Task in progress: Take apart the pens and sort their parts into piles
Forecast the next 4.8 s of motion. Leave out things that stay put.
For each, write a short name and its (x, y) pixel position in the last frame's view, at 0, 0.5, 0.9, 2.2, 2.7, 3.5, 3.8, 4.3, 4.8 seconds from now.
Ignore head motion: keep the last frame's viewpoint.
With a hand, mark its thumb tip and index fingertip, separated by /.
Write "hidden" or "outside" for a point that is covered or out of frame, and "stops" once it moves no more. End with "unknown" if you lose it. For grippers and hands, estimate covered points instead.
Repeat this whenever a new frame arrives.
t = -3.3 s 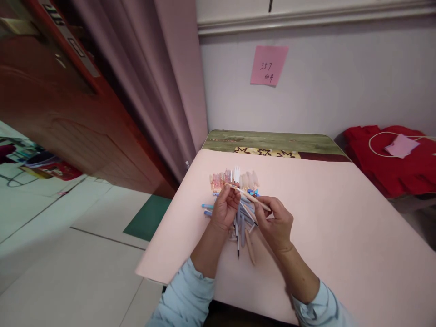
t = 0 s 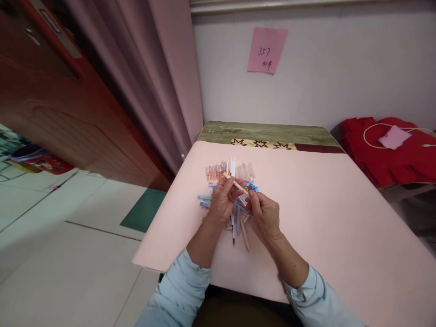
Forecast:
peach pen: (243, 190) (242, 189) (242, 189) (242, 191) (242, 191) (238, 199) (217, 197) (220, 209) (235, 213)
left hand: (234, 178)/(233, 179) (233, 179)/(234, 180) (234, 179)/(236, 179) (240, 184)/(242, 187) (235, 187)/(236, 188) (239, 193)/(238, 194) (216, 189)/(216, 187) (223, 199)/(223, 192) (239, 206)/(241, 203)
right hand: (251, 194)/(248, 204) (250, 194)/(248, 203) (245, 196)/(248, 196) (250, 193)/(242, 205) (248, 198)/(248, 195) (243, 208)/(242, 209) (279, 185)/(272, 186) (256, 201)/(252, 202) (256, 198)/(255, 196)

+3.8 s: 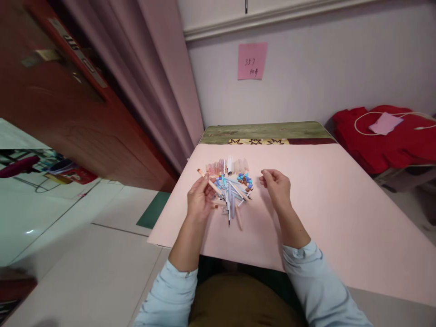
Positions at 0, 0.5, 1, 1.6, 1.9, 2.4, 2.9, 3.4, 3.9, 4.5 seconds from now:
peach pen: (211, 183) (213, 193) (226, 196) (240, 197) (240, 197) (239, 199) (239, 207) (246, 209) (239, 193) (295, 178)
small brown pen topper: hidden hidden (244, 181) (246, 176) (246, 176) (245, 180) (246, 180) (247, 179) (230, 176) (288, 156)
left hand: (209, 177)/(210, 176) (215, 184)/(216, 180) (227, 189)/(231, 188) (242, 197)/(244, 196) (242, 197)/(244, 197) (242, 198)/(243, 197) (242, 198)/(246, 198) (248, 201)/(249, 200) (241, 193)/(238, 193) (224, 193)/(218, 187)
right hand: (263, 172)/(260, 174) (248, 189)/(245, 190) (246, 185)/(245, 184) (249, 176)/(246, 175) (249, 176)/(245, 175) (246, 179)/(244, 180) (248, 180)/(244, 181) (249, 179)/(243, 177) (245, 205)/(247, 204) (296, 187)/(297, 188)

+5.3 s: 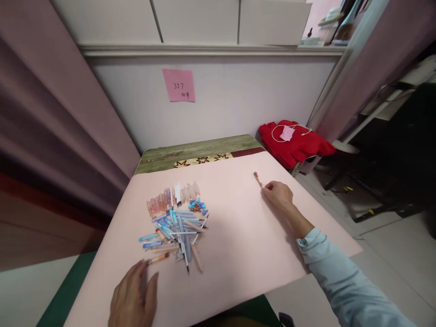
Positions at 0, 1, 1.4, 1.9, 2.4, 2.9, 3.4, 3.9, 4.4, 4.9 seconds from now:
peach pen section with brown end: (159, 258) (159, 258) (159, 258) (159, 258) (162, 265) (157, 267) (134, 267) (150, 270) (150, 277) (149, 274)
left hand: (156, 277)/(149, 263) (158, 276)/(142, 257) (149, 285)/(131, 268) (140, 291)/(130, 275) (153, 276)/(154, 264) (148, 282)/(152, 275) (129, 282)/(137, 270) (149, 282)/(156, 271) (147, 286)/(151, 288) (143, 285)/(145, 285)
right hand: (266, 190)/(266, 190) (279, 184)/(277, 186) (273, 192)/(272, 192) (207, 254)/(207, 255) (201, 272)/(203, 272) (202, 274)/(203, 273) (184, 266)/(187, 263) (176, 283)/(179, 283) (155, 294)/(161, 296) (151, 286)/(165, 282)

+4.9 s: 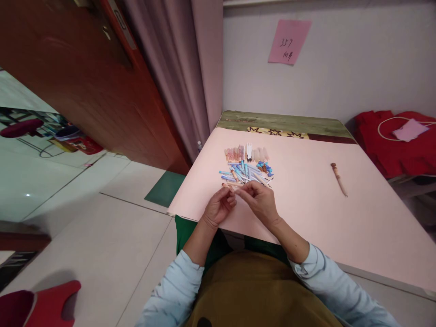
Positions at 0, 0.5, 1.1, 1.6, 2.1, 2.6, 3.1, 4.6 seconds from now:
right hand: (240, 189)/(243, 194) (253, 193)/(251, 192) (248, 192)/(247, 192) (249, 184)/(249, 185) (249, 200)/(248, 199) (254, 199)/(252, 197) (256, 200)/(256, 201) (263, 209)/(257, 204)

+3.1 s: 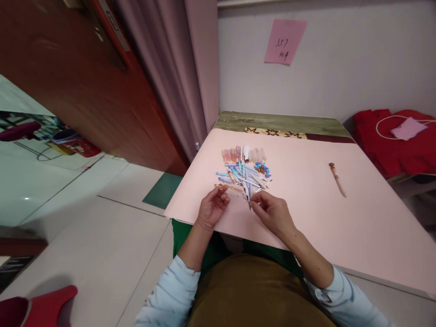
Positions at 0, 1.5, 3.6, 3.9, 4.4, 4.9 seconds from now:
peach pen section with brown end: (222, 187) (229, 189) (228, 192) (227, 192) (228, 190) (233, 185)
left hand: (220, 188)/(220, 187) (229, 193)/(230, 193) (229, 194)/(230, 193) (229, 194)/(229, 193) (228, 192)/(229, 191) (233, 184)/(234, 184)
right hand: (252, 203)/(252, 203) (259, 212)/(253, 207) (232, 255)/(233, 256) (254, 239)/(258, 253) (264, 197)/(261, 194) (254, 205)/(255, 209)

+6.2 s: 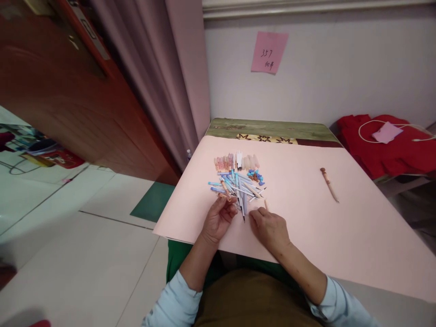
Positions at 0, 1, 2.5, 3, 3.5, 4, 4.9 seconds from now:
peach pen barrel: (266, 205) (266, 205) (266, 205) (266, 205) (266, 205) (266, 205) (254, 209)
right hand: (253, 216)/(254, 219) (241, 207)/(239, 208) (275, 206)/(272, 207) (241, 207)/(241, 209) (236, 208)/(239, 210) (265, 190)/(264, 193) (259, 211)/(261, 212)

